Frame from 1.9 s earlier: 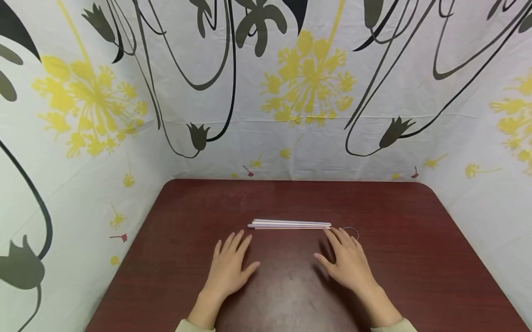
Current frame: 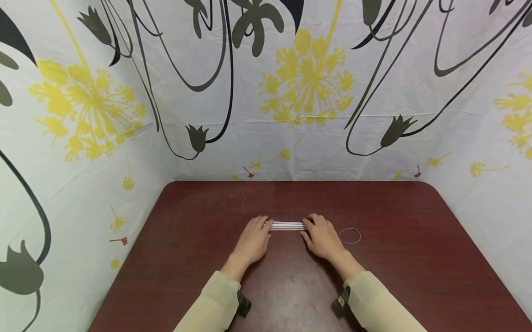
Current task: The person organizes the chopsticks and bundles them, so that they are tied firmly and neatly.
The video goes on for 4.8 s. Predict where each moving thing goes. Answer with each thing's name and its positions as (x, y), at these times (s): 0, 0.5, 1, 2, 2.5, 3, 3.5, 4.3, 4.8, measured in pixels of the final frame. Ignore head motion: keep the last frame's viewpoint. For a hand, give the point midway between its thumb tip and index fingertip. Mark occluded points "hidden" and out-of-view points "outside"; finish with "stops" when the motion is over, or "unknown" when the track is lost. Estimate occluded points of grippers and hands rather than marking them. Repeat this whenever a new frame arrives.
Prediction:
bundle of white chopsticks: (289, 226) (290, 227) (289, 230) (290, 234) (289, 235) (283, 234) (278, 233) stops
left hand: (276, 227) (276, 226) (271, 233) (272, 236) (272, 241) (266, 239) (272, 232) stops
right hand: (306, 226) (306, 226) (305, 230) (306, 234) (300, 238) (319, 215) (317, 208) (313, 211) (314, 212)

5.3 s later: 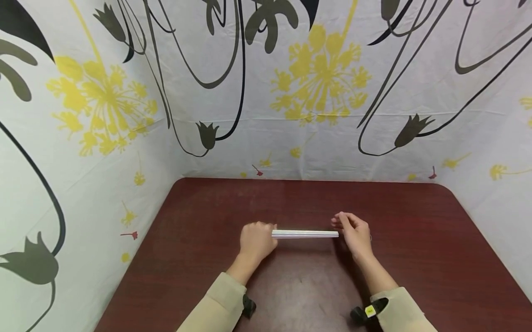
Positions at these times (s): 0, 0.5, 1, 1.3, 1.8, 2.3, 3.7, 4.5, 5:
bundle of white chopsticks: (293, 233) (291, 235) (290, 234) (291, 234) (290, 233) (289, 234) (283, 227) stops
blue rubber band: (360, 237) (360, 237) (360, 237) (360, 237) (357, 238) hidden (321, 229) (322, 235) (308, 238)
left hand: (275, 233) (274, 234) (273, 234) (272, 231) (270, 226) (269, 226) (264, 220) stops
right hand: (342, 215) (346, 225) (351, 231) (353, 231) (355, 238) (356, 239) (329, 240) (312, 247) (300, 252)

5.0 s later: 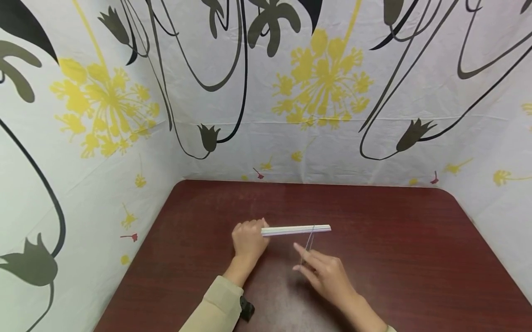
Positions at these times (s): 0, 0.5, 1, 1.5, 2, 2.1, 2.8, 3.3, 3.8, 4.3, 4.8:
blue rubber band: (309, 242) (321, 236) (318, 242) (322, 238) (326, 240) (326, 240) (320, 242) (316, 238) (310, 237) (313, 237) (324, 237)
right hand: (301, 256) (328, 240) (313, 251) (325, 242) (333, 234) (331, 235) (325, 246) (324, 250) (315, 262) (311, 253) (320, 247)

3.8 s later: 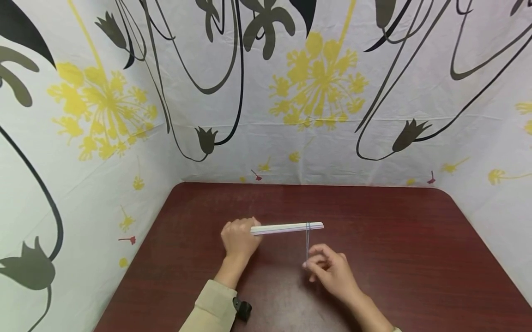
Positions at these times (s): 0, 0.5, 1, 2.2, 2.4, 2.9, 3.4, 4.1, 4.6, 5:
bundle of white chopsticks: (277, 229) (277, 227) (285, 233) (289, 240) (289, 243) (284, 238) (284, 240) (290, 245) stops
blue rubber band: (308, 238) (310, 238) (321, 238) (326, 242) (324, 246) (317, 241) (317, 243) (314, 248) (310, 247) (306, 246)
left hand: (256, 227) (257, 228) (263, 228) (265, 231) (267, 233) (261, 230) (260, 231) stops
right hand: (312, 262) (308, 253) (317, 247) (326, 242) (325, 247) (331, 244) (328, 246) (315, 249) stops

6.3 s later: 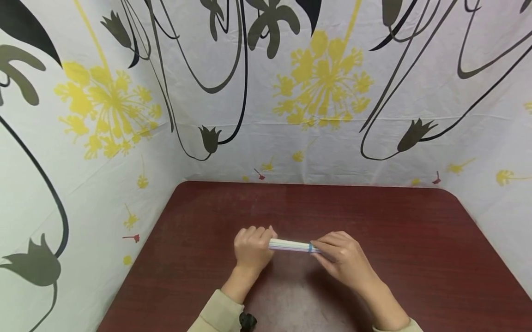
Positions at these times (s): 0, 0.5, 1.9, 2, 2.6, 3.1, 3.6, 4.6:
bundle of white chopsticks: (293, 246) (295, 248) (295, 250) (297, 252) (294, 251) (292, 249) (291, 242) (293, 232)
blue rubber band: (310, 247) (304, 249) (294, 250) (294, 250) (292, 250) (289, 249) (289, 242) (291, 232)
right hand: (316, 248) (303, 252) (294, 251) (292, 251) (296, 250) (301, 250) (315, 244) (319, 232)

